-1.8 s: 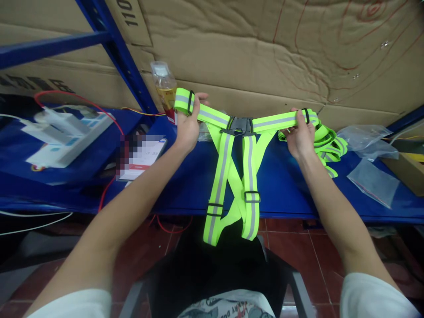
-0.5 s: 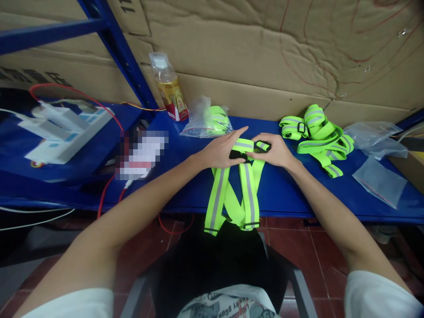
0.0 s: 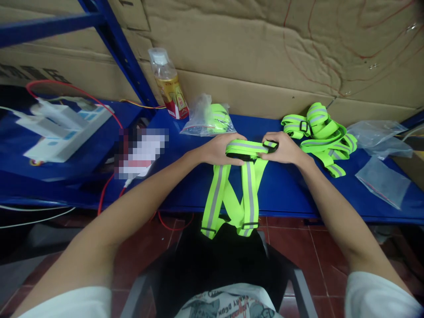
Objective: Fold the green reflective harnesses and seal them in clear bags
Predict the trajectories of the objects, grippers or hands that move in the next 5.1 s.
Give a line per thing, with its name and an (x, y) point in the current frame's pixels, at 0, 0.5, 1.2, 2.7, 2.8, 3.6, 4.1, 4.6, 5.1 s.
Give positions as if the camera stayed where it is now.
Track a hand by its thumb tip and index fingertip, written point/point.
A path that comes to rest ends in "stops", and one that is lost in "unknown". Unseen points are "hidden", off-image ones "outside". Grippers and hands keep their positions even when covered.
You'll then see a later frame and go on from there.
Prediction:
green reflective harness: (237, 179) (242, 182) (243, 185) (252, 181) (253, 181) (247, 180) (247, 180) (248, 182) (241, 178)
left hand: (244, 164)/(248, 142) (242, 159)/(255, 152) (245, 158)/(250, 160) (234, 148)/(228, 153) (234, 150)/(228, 154) (242, 161)/(243, 151) (243, 160)/(244, 149) (243, 157)/(246, 149) (239, 145)/(244, 142)
right hand: (260, 155)/(266, 150) (258, 143)/(263, 142) (252, 156)/(257, 145) (258, 166)/(251, 151) (258, 165)/(252, 151) (258, 148)/(253, 146) (252, 157)/(251, 149) (252, 158)/(257, 151) (251, 152)/(259, 150)

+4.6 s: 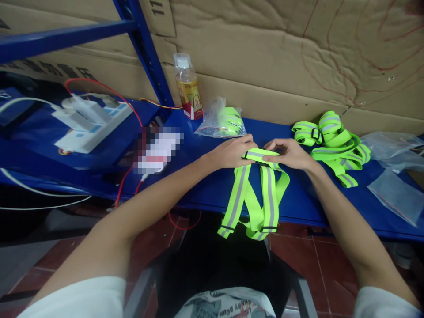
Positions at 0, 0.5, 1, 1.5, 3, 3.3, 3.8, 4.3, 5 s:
green reflective harness: (257, 185) (250, 181) (254, 182) (253, 181) (249, 181) (249, 180) (252, 180) (249, 177) (247, 179)
left hand: (253, 161)/(257, 152) (251, 149)/(255, 146) (250, 150)/(254, 141) (247, 149)/(251, 141) (246, 145)/(253, 146) (247, 155)/(251, 148) (244, 151)/(244, 144) (246, 149)/(251, 138) (240, 150)/(244, 149)
right hand: (263, 162)/(268, 155) (262, 156)/(269, 155) (260, 157)/(265, 142) (266, 157)/(265, 143) (265, 152)/(268, 143) (264, 156)/(267, 145) (263, 154)/(268, 142) (267, 153)/(273, 141) (267, 158)/(270, 153)

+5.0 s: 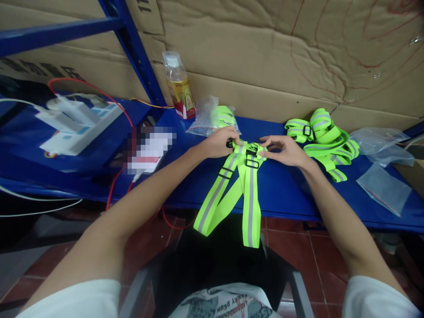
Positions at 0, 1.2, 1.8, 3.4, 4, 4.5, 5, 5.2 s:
green reflective harness: (240, 178) (245, 167) (248, 162) (249, 155) (246, 153) (251, 142) stops
left hand: (233, 148)/(237, 148) (246, 147)/(240, 136) (241, 159)/(232, 144) (233, 154)/(242, 146) (239, 159)/(242, 144) unknown
right hand: (259, 156)/(263, 151) (258, 155)/(253, 143) (255, 161)/(257, 151) (256, 154)/(253, 142) (255, 162)/(253, 143) (251, 155)/(264, 137) (259, 149)/(262, 137) (258, 149)/(263, 133)

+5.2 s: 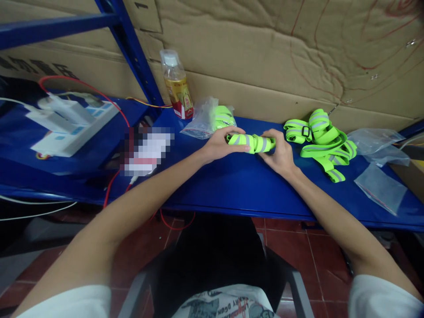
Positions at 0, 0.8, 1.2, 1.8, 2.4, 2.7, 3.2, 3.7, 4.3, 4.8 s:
green reflective harness: (250, 142) (253, 149) (250, 146) (248, 153) (245, 159) (245, 156) (249, 153) (255, 146) (259, 139) (259, 145)
clear plastic zip bag: (203, 121) (203, 121) (203, 121) (203, 121) (203, 121) (208, 120) (231, 119) (228, 111) (231, 98) (233, 108)
left hand: (250, 151)/(245, 135) (246, 158)/(262, 142) (246, 154)/(252, 138) (248, 160)/(250, 151) (241, 162)/(243, 147) (215, 133)/(210, 121) (232, 123)/(230, 118) (240, 131)/(236, 122) (243, 137)/(247, 135) (250, 143)/(263, 133)
right hand: (258, 149)/(263, 133) (250, 163)/(253, 132) (250, 153)/(250, 138) (248, 160)/(250, 151) (246, 163)/(241, 152) (245, 160)/(241, 150) (247, 159)/(245, 148) (251, 146)/(251, 142) (253, 137)/(255, 138) (249, 142)/(254, 140)

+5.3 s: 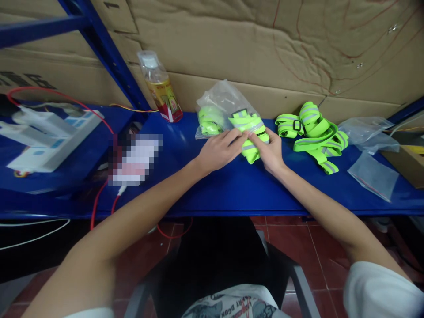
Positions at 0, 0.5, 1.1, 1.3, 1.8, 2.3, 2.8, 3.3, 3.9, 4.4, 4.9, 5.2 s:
green reflective harness: (250, 136) (247, 135) (245, 132) (242, 132) (238, 133) (236, 133) (234, 132) (236, 138) (245, 139) stops
clear plastic zip bag: (227, 106) (232, 115) (236, 117) (236, 121) (235, 123) (233, 123) (232, 125) (235, 131) (246, 135) stops
left hand: (238, 143)/(249, 135) (251, 160)/(247, 133) (249, 154)/(252, 134) (245, 143)/(245, 129) (249, 152)/(243, 128) (243, 145)/(239, 131) (238, 142)/(239, 128) (240, 151)/(243, 138) (240, 149)/(241, 142) (234, 142)/(236, 141) (234, 149)/(238, 146) (234, 147)/(246, 143)
right hand: (248, 131)/(250, 129) (262, 124)/(249, 129) (256, 126)/(249, 133) (255, 128)/(246, 135) (247, 135)/(242, 138) (245, 137)/(238, 141) (242, 146)/(237, 145) (244, 147)/(253, 146) (246, 148)/(247, 140) (248, 150)/(247, 137) (246, 152)/(246, 134) (251, 149)/(246, 135)

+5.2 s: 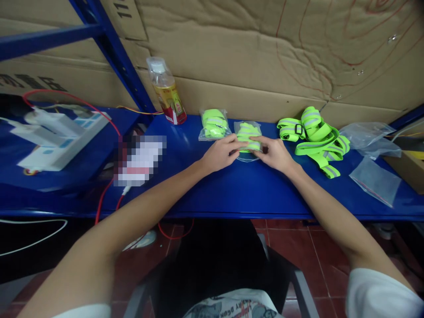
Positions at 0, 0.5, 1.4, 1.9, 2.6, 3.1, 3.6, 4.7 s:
green reflective harness: (248, 139) (248, 138) (248, 135) (246, 134) (252, 132) (246, 144) (238, 161) (241, 180)
clear plastic zip bag: (248, 140) (247, 139) (247, 136) (246, 136) (252, 132) (246, 141) (238, 157) (241, 178)
left hand: (236, 149)/(249, 146) (240, 148)/(248, 145) (244, 156)/(246, 139) (221, 138)/(222, 131) (239, 147)/(241, 124) (244, 149)/(246, 134) unknown
right hand: (253, 152)/(248, 138) (261, 147)/(255, 136) (256, 148)/(254, 129) (249, 157)/(245, 134) (261, 137)/(258, 122) (265, 128)/(255, 133) (255, 135)/(251, 145) (247, 156)/(249, 154)

